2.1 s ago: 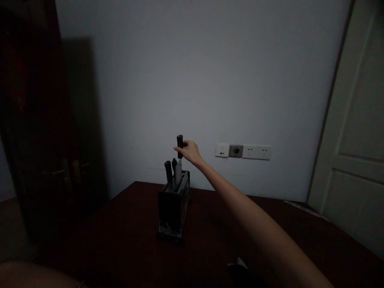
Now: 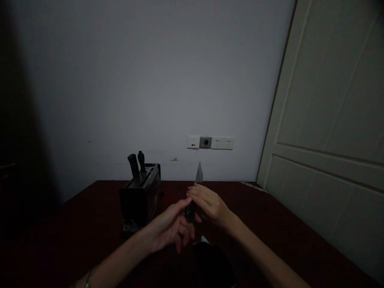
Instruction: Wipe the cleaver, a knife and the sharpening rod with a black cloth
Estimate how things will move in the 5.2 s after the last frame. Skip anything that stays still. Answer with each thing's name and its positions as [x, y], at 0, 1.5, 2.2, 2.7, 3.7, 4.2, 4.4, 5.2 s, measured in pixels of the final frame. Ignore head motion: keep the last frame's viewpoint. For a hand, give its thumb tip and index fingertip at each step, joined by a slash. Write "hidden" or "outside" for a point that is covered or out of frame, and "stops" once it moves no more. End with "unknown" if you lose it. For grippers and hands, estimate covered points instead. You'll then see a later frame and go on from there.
steel cleaver with black handle: [197, 182] [200, 196] [198, 198] [201, 197] [211, 212] [205, 217] [205, 222] [208, 221]
black cloth with white underside: [212, 262] [212, 262] [212, 262] [212, 262] [193, 198] [188, 180] [205, 191] [203, 185]
left hand: [189, 197]/[201, 221] [212, 230]/[210, 240] [212, 239]/[212, 252] [211, 287]/outside unknown
right hand: [195, 205]/[186, 197] [204, 196]/[193, 215] [200, 201]/[198, 220] [206, 199]/[202, 215] [222, 217]/[223, 233] [216, 223]/[217, 240] [216, 226]/[216, 244] [217, 226]/[221, 246]

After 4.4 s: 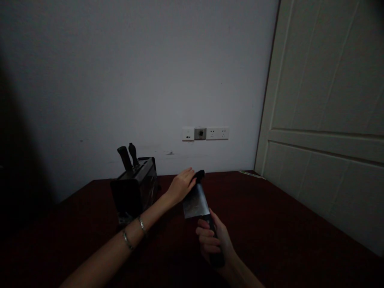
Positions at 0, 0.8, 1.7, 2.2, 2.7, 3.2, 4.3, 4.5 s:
steel cleaver with black handle: [198, 207] [200, 205] [199, 183] [199, 205] [205, 200] [198, 180] [201, 204] [196, 184]
black cloth with white underside: [197, 177] [195, 172] [203, 197] [194, 172] [197, 181] [202, 194] [192, 185] [198, 198]
left hand: [195, 179]/[197, 174] [204, 187]/[200, 172] [212, 235]/[213, 203] [204, 186]/[201, 172] [207, 207]/[205, 183] [213, 223]/[214, 199] [204, 210]/[202, 188] [210, 232]/[210, 203]

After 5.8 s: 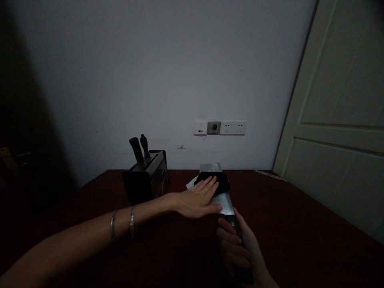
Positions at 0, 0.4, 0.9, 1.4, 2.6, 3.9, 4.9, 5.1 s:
steel cleaver with black handle: [222, 202] [216, 182] [213, 206] [217, 175] [213, 207] [214, 204] [212, 184] [213, 183]
black cloth with white underside: [212, 182] [222, 201] [209, 168] [228, 191] [209, 171] [206, 161] [218, 204] [220, 204]
left hand: [223, 210]/[219, 186] [232, 245]/[231, 206] [221, 186]/[215, 170] [241, 229]/[236, 195] [220, 188]/[215, 172] [215, 175]/[211, 162] [223, 248]/[229, 212] [212, 234]/[228, 213]
right hand: [230, 210]/[236, 233] [235, 212]/[236, 233] [225, 214]/[231, 240] [233, 211]/[236, 232] [226, 215]/[232, 239] [227, 212]/[235, 241] [232, 215]/[233, 238] [232, 213]/[236, 237]

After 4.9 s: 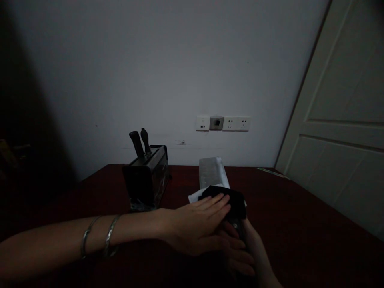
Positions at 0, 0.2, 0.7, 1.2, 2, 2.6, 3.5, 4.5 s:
steel cleaver with black handle: [215, 180] [216, 180] [221, 183] [225, 198] [219, 190] [215, 180] [210, 182] [204, 182]
black cloth with white underside: [223, 201] [225, 203] [232, 210] [202, 225] [184, 285] outside stops
left hand: [228, 247]/[233, 209] [215, 232]/[232, 210] [217, 212]/[234, 212] [190, 212]/[203, 215] [203, 255]/[210, 255] [203, 221]/[199, 242] [202, 197]/[214, 210] [200, 191]/[210, 217]
right hand: [236, 212]/[237, 236] [236, 210]/[240, 235] [234, 207]/[239, 227] [236, 206]/[238, 225] [229, 196]/[228, 220] [219, 188]/[213, 204] [207, 190]/[201, 203] unknown

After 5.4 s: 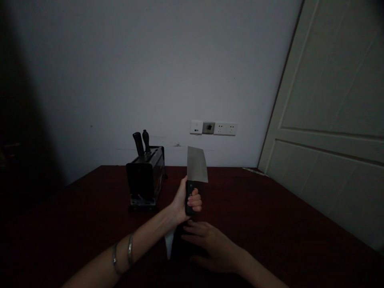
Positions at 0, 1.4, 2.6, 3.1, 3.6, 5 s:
steel cleaver with black handle: [196, 174] [194, 189] [194, 171] [197, 188] [199, 192] [188, 173]
black cloth with white underside: [182, 244] [218, 159] [188, 162] [193, 153] [194, 155] [196, 158]
left hand: [188, 178]/[190, 193] [181, 198]/[184, 218] [183, 196]/[183, 219] [189, 195]/[185, 222] [191, 197]/[186, 227] [182, 187]/[180, 211]
right hand: [194, 266]/[181, 239] [222, 159]/[222, 159] [194, 190]/[183, 189] [201, 175]/[192, 170] [202, 177]/[191, 173] [204, 187]/[193, 185]

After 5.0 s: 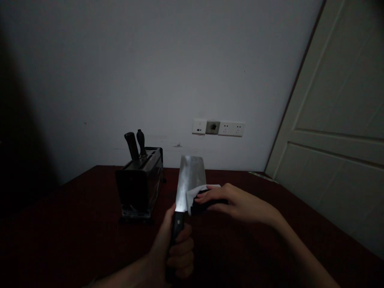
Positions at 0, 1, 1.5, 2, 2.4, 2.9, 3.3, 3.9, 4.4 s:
steel cleaver with black handle: [188, 187] [208, 219] [209, 225] [211, 229] [206, 220] [205, 220] [193, 185] [190, 190] [190, 199]
black cloth with white underside: [203, 200] [211, 173] [212, 177] [210, 179] [207, 188] [204, 188] [190, 213] [197, 199] [204, 184]
left hand: [180, 206]/[177, 243] [190, 230]/[185, 283] [199, 248]/[195, 280] [191, 262]/[196, 249] [193, 234]/[189, 281] [191, 233]/[185, 284] [182, 220]/[181, 257] [181, 211]/[178, 254] [178, 211]/[175, 253]
right hand: [208, 209]/[195, 205] [216, 182]/[207, 174] [217, 185]/[207, 177] [215, 186]/[205, 178] [212, 196]/[200, 189] [208, 198]/[195, 190] [195, 229]/[179, 223] [200, 213]/[186, 203] [209, 197]/[196, 187]

